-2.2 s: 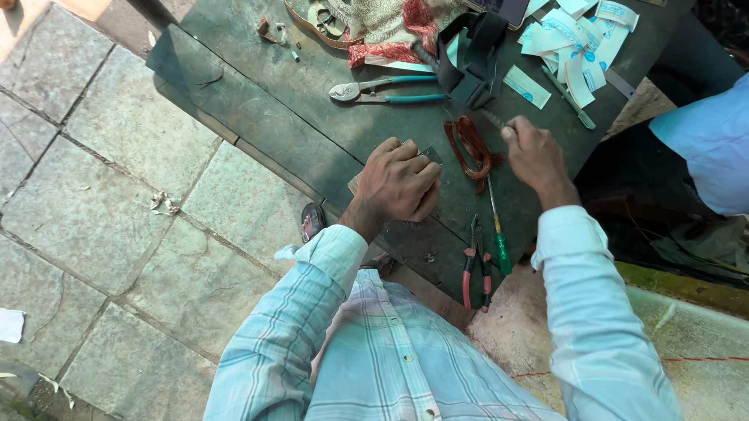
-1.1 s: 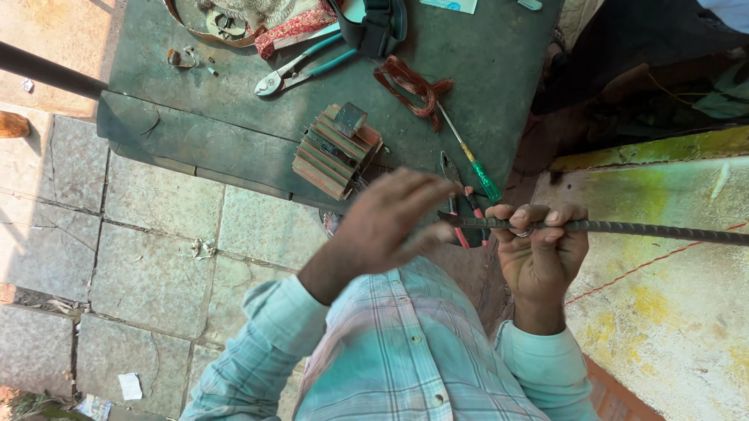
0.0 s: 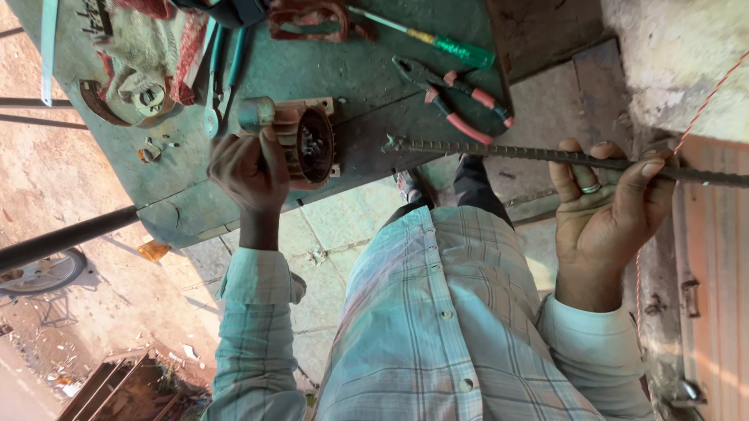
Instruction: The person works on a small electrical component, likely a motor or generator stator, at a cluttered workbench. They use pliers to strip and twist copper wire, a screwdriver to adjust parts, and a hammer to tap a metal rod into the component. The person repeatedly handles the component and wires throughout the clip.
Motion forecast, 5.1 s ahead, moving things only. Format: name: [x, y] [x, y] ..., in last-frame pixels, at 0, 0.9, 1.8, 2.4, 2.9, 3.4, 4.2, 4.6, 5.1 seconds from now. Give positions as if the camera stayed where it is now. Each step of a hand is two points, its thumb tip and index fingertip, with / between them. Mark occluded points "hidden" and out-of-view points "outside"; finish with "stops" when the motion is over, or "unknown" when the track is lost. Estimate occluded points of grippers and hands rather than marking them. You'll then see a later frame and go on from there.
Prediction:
finned motor stator housing: [293, 143] [296, 132] [304, 127] [252, 168] [223, 187] [207, 206] [205, 232] [206, 226] [207, 218]
ribbed steel rod: [573, 159] [504, 163] [460, 107] [396, 123] [381, 123] [376, 134] [400, 117] [418, 128] [405, 145]
left hand: [259, 125]/[259, 165] [235, 127]/[235, 149] [275, 128]/[273, 165] [322, 164]/[310, 129] [254, 161]/[245, 156] [305, 220]/[279, 182] [313, 189]/[293, 163] [317, 190]/[303, 163] [324, 185]/[306, 146]
right hand: [647, 165]/[638, 155] [500, 168]/[502, 152] [440, 107]/[440, 102] [393, 124]/[390, 118] [381, 126]/[378, 121] [379, 132]/[377, 124] [399, 113]/[401, 107] [410, 122]/[412, 118] [395, 142]/[395, 138]

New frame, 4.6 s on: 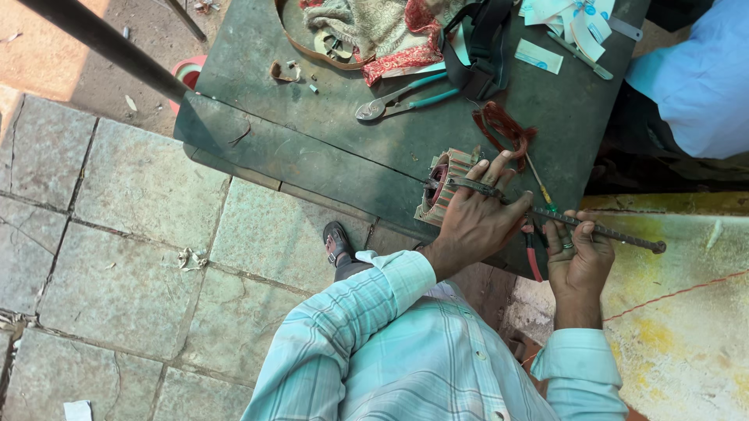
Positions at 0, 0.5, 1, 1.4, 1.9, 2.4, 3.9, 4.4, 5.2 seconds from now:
finned motor stator housing: [459, 191] [456, 186] [458, 180] [456, 177] [462, 175] [454, 178] [461, 175] [471, 169] [455, 182]
ribbed steel rod: [585, 227] [584, 232] [575, 226] [564, 219] [562, 218] [560, 221] [573, 218] [573, 218] [580, 220]
left hand: [521, 221]/[526, 197] [516, 220]/[541, 190] [508, 209]/[507, 191] [504, 205]/[505, 195] [514, 208]/[507, 192] [511, 210]/[496, 194] [513, 212]/[516, 174] [486, 215]/[493, 195] [521, 209]/[522, 198]
right hand: [588, 221]/[579, 218] [581, 227]/[574, 223] [573, 222]/[565, 218] [561, 219]/[559, 212] [562, 219]/[559, 211] [740, 257]/[700, 221] [733, 223]/[653, 175] [738, 225]/[652, 177] [741, 219]/[641, 175]

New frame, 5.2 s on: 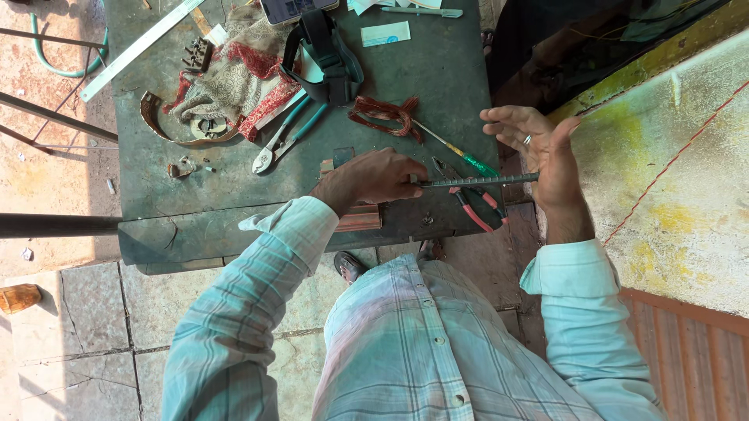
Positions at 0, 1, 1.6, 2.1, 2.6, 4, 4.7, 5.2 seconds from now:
finned motor stator housing: [351, 196] [344, 198] [345, 204] [351, 209] [351, 205] [386, 179] [353, 196] [364, 188]
ribbed steel rod: [468, 181] [459, 187] [459, 180] [462, 184] [461, 185] [506, 169] [461, 170] [474, 154]
left hand: [421, 194]/[424, 182] [421, 200]/[422, 192] [418, 197]/[416, 187] [412, 198]/[409, 190] [422, 200]/[416, 187] [450, 187]/[464, 171] [424, 189]/[426, 172] [440, 172]/[425, 169]
right hand: [583, 119]/[496, 115] [575, 131]/[500, 122] [544, 131]/[484, 123] [558, 129]/[489, 127] [553, 131]/[489, 131] [570, 130]/[554, 124] [549, 115]/[488, 123] [558, 94]/[488, 114]

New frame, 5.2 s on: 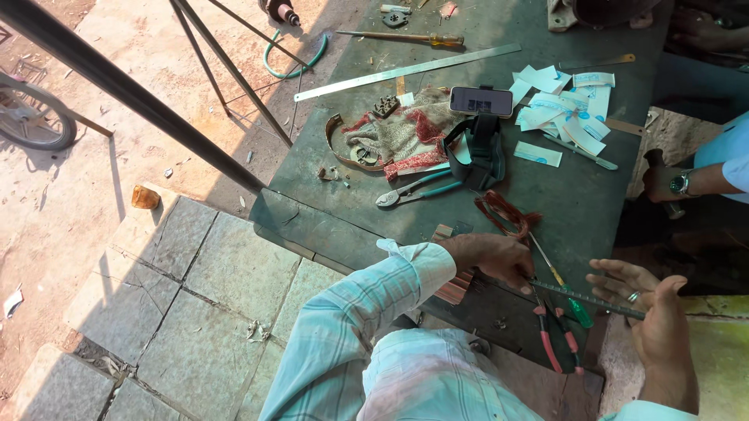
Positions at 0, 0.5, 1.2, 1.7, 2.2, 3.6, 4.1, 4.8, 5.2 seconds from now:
finned motor stator housing: [454, 267] [454, 268] [450, 271] [445, 268] [441, 269] [441, 271] [439, 267] stops
ribbed steel rod: [573, 295] [569, 303] [566, 314] [563, 305] [563, 305] [553, 311] [548, 314] [542, 310] [536, 313]
steel hammer with blue marks: [665, 189] [665, 189] [665, 189] [665, 189] hidden hidden [696, 214] outside outside
left hand: [530, 293]/[516, 283] [522, 301]/[512, 291] [514, 303]/[503, 289] [527, 307]/[512, 292] [522, 305]/[511, 295] [516, 306]/[503, 297] [510, 308]/[506, 298] [505, 306]/[504, 297] [499, 305]/[490, 293]
right hand: [689, 281]/[604, 268] [695, 286]/[621, 256] [730, 323]/[642, 277] [718, 313]/[632, 267] [721, 336]/[646, 286] [679, 270]/[703, 258] [716, 252]/[703, 194] [694, 390]/outside outside

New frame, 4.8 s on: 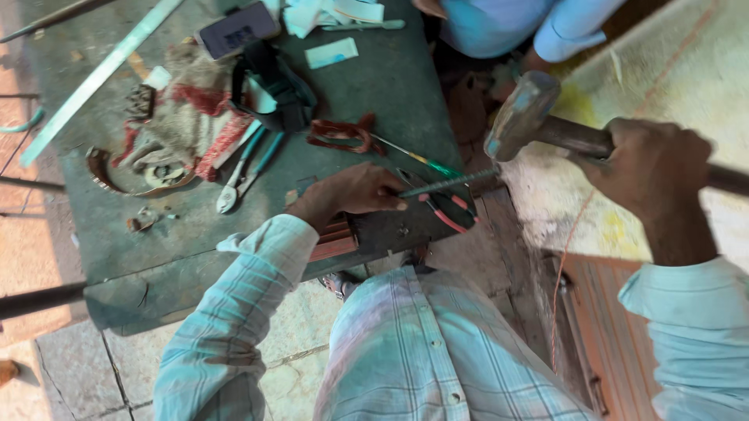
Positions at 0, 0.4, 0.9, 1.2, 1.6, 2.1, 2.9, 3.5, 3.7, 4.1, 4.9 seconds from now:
finned motor stator housing: [325, 225] [323, 227] [323, 228] [321, 234] [323, 241] [331, 234] [306, 228] [306, 223] [310, 221] [292, 221] [278, 220]
ribbed steel rod: [435, 187] [432, 194] [432, 198] [428, 198] [422, 200] [444, 204] [414, 216] [422, 213] [418, 216] [400, 213] [385, 207]
steel hammer with blue marks: [591, 140] [625, 261] [563, 235] [632, 246] [548, 239] [561, 197] [491, 192] [485, 196] [481, 207] [492, 232] [530, 275]
left hand: [405, 211]/[401, 200] [401, 215]/[387, 207] [399, 218]/[388, 211] [395, 218]/[379, 213] [389, 221]/[378, 214] [396, 226]/[388, 221] [361, 264]/[326, 234] [380, 227]/[371, 206] [376, 228]/[371, 213] [347, 221]/[352, 209] [335, 212]/[332, 208]
right hand: [572, 162]/[619, 159] [590, 278]/[596, 272] [535, 265]/[536, 241] [601, 265]/[608, 254] [549, 248]/[550, 243] [531, 208]/[549, 200] [478, 207]/[487, 193] [476, 209]/[493, 196] [479, 215]/[498, 206] [488, 232]/[493, 226] [514, 284]/[510, 268]

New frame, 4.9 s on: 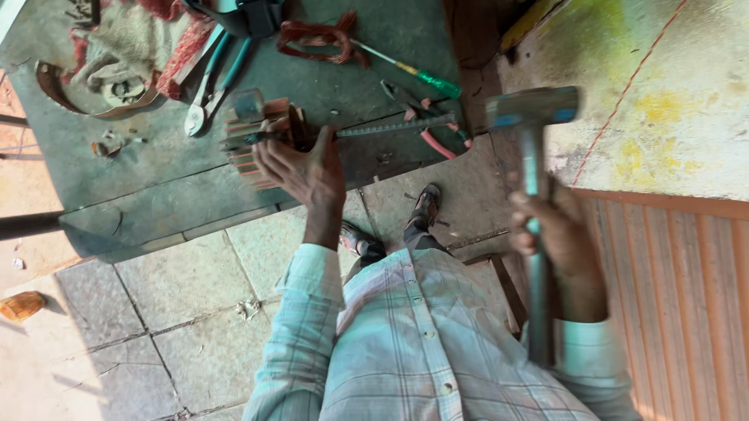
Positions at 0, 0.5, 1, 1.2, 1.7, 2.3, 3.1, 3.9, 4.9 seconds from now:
finned motor stator housing: [264, 143] [258, 137] [264, 145] [260, 139] [246, 138] [256, 132] [259, 117] [263, 117] [253, 119]
ribbed steel rod: [380, 127] [377, 120] [375, 125] [376, 133] [361, 126] [365, 109] [365, 102] [371, 104] [349, 116]
steel hammer with blue marks: [535, 187] [608, 176] [516, 224] [587, 241] [665, 245] [558, 214] [459, 196] [651, 234] [614, 218]
left hand: [326, 134]/[322, 129] [321, 128]/[322, 120] [319, 131]/[321, 115] [327, 136]/[322, 122] [334, 135]/[317, 124] [330, 122]/[315, 113] [333, 111]/[329, 103] [330, 114]/[325, 102] [334, 124]/[314, 112]
right hand: [515, 204]/[512, 189] [606, 171]/[595, 178] [499, 237]/[498, 218] [574, 241]/[570, 225] [725, 193]/[708, 206] [550, 215]/[539, 198] [447, 219]/[449, 207] [641, 230]/[635, 220] [608, 210]/[606, 200]

